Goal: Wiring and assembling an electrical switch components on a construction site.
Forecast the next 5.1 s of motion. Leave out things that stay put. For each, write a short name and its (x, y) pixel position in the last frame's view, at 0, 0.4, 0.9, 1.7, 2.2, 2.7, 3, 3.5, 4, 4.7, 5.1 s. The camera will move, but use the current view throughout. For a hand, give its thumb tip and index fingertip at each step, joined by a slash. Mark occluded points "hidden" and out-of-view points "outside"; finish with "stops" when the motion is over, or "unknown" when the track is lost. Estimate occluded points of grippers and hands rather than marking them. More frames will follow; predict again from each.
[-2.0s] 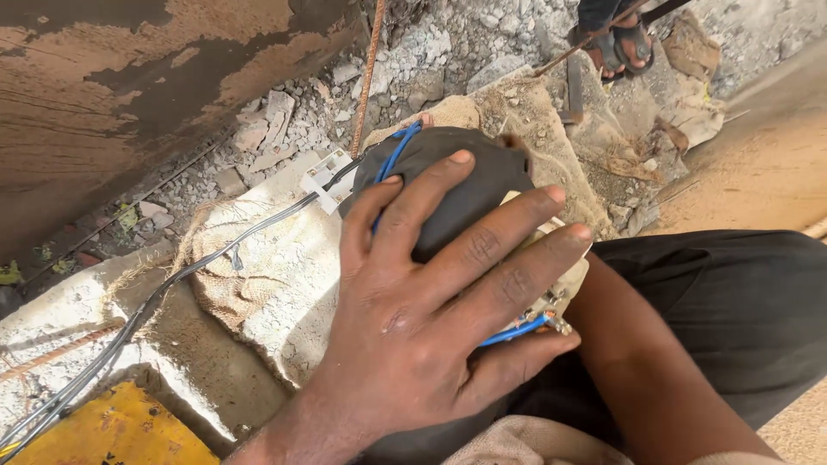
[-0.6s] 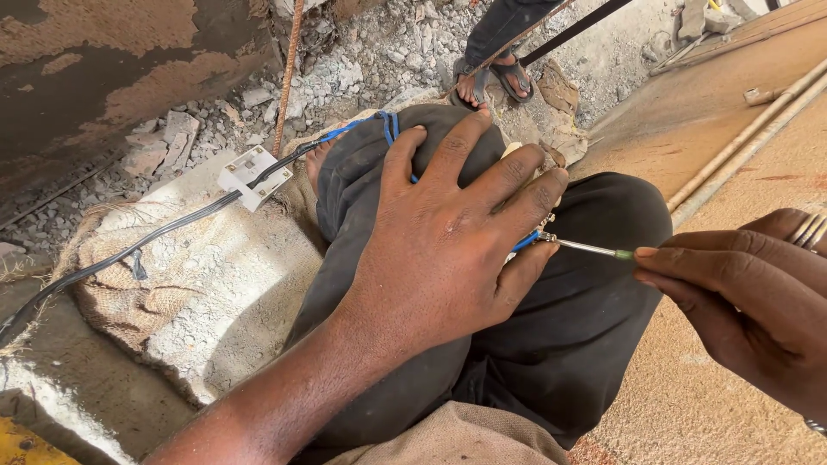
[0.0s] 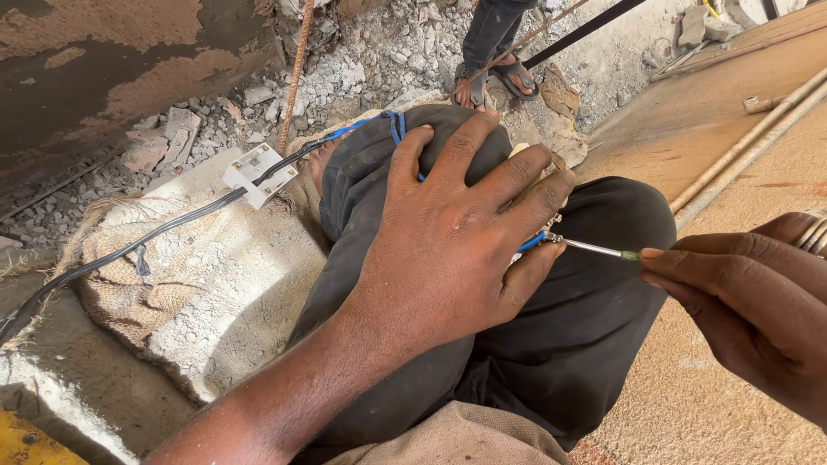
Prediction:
white electrical socket plate: (536, 191) (530, 175) (521, 163) (519, 158) (519, 160) (515, 151) (516, 149) (516, 151) (522, 169) (521, 161) (540, 199)
green-handled screwdriver: (633, 256) (628, 253) (626, 257) (621, 266) (616, 260) (607, 243) (615, 253) (610, 248) (596, 247) (585, 244) (677, 230)
cable with blue wire ends: (392, 123) (393, 120) (387, 109) (383, 103) (384, 100) (385, 108) (388, 104) (386, 105) (392, 128) (389, 121) (390, 121)
left hand: (553, 255)/(559, 182) (554, 255)/(561, 183) (550, 240)/(551, 181) (534, 226)/(547, 173) (534, 226)/(545, 176) (544, 241)/(545, 173) (547, 244)/(547, 174) (541, 242)/(546, 176) (539, 256)/(556, 191) (541, 250)/(551, 182) (553, 250)/(553, 169)
right hand: (650, 291)/(649, 254) (713, 279)/(655, 257) (646, 294)/(654, 249) (632, 281)/(639, 258) (623, 288)/(604, 251) (664, 275)/(623, 241) (626, 294)/(612, 245) (624, 262)/(622, 275) (630, 269)/(619, 230) (602, 275)/(619, 267) (662, 260)/(667, 226)

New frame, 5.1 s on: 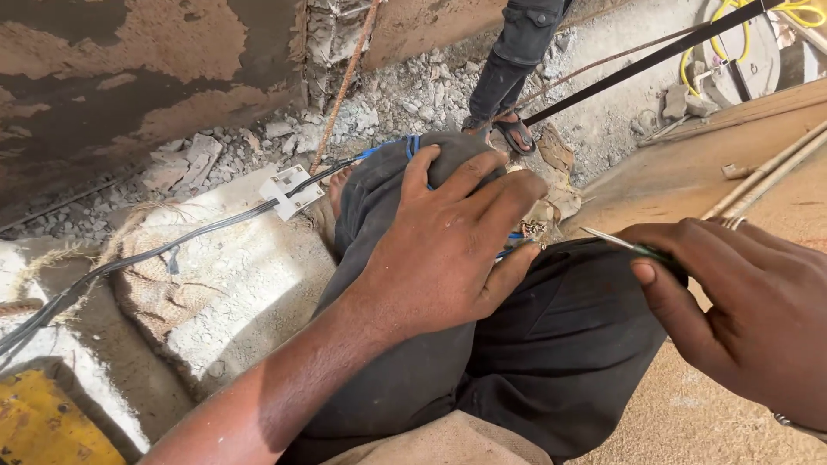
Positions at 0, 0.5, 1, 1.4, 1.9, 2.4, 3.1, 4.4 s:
white electrical socket plate: (527, 213) (534, 197) (527, 186) (529, 185) (529, 184) (507, 175) (508, 184) (510, 204)
green-handled screwdriver: (640, 249) (611, 239) (606, 235) (601, 234) (594, 232) (593, 252) (590, 249) (535, 225)
cable with blue wire ends: (408, 142) (412, 130) (410, 127) (411, 128) (414, 128) (405, 113) (406, 123) (418, 154)
left hand: (537, 256)/(538, 189) (538, 252)/(530, 216) (538, 245)/(529, 208) (540, 244)/(532, 207) (541, 233)/(533, 209) (521, 216)/(525, 196) (520, 226)/(522, 206) (516, 249)/(513, 232)
right hand: (627, 273)/(632, 246) (621, 262)/(615, 220) (623, 261)/(610, 219) (637, 264)/(612, 218) (669, 250)/(598, 232) (644, 283)/(602, 240) (580, 262)/(592, 266) (559, 251)/(563, 283)

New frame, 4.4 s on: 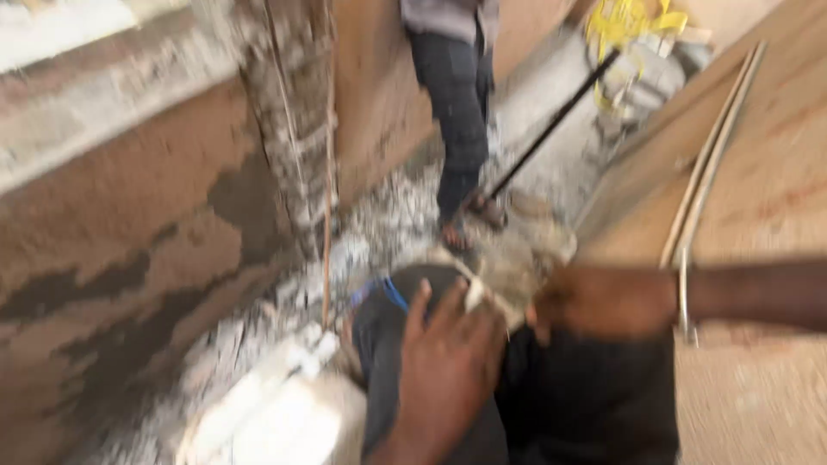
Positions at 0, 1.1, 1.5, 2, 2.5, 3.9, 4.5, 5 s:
white electrical socket plate: (477, 297) (493, 310) (489, 302) (486, 308) (487, 311) (481, 315) (486, 293) (486, 309)
green-handled screwdriver: (504, 305) (518, 293) (521, 287) (518, 292) (519, 296) (518, 302) (520, 281) (510, 290)
cable with blue wire ends: (392, 292) (429, 328) (413, 287) (425, 316) (447, 302) (414, 291) (416, 275) (443, 322)
left hand: (497, 332)/(490, 318) (467, 334)/(458, 308) (490, 347)/(481, 328) (478, 345)/(459, 320) (467, 327)/(454, 302) (472, 334)/(452, 323) (483, 329)/(470, 320) (485, 327)/(473, 294)
right hand: (529, 320)/(550, 341) (488, 364)/(473, 280) (483, 348)/(481, 271) (480, 352)/(477, 274) (478, 355)/(481, 282) (469, 352)/(480, 282) (469, 331)/(487, 268) (472, 355)/(470, 281)

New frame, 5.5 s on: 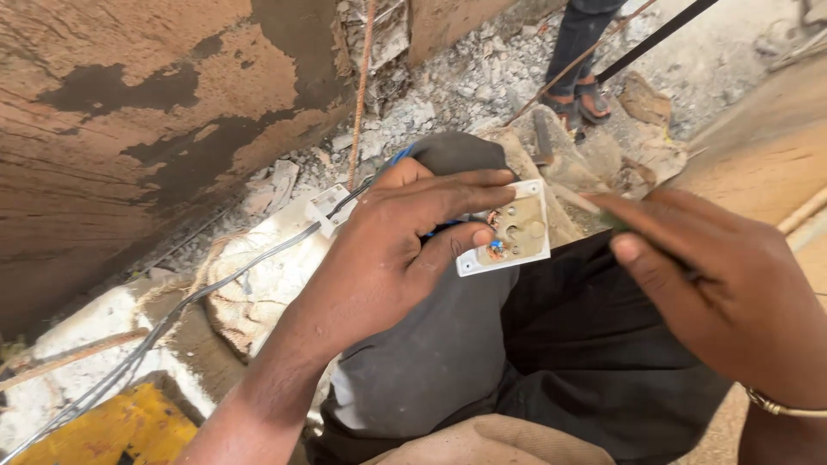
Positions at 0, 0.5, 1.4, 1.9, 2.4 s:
white electrical socket plate: (509, 229) (491, 229) (497, 211) (479, 181) (497, 237)
green-handled screwdriver: (614, 222) (599, 225) (597, 219) (617, 232) hidden
cable with blue wire ends: (399, 159) (372, 166) (379, 152) (382, 128) (392, 165)
left hand: (493, 237)/(509, 188) (493, 233)/(495, 205) (492, 231)/(503, 213) (484, 234)/(492, 201) (524, 294)/(508, 195)
right hand: (623, 241)/(600, 197) (621, 254)/(612, 209) (686, 219)/(602, 195) (633, 266)/(633, 221) unknown

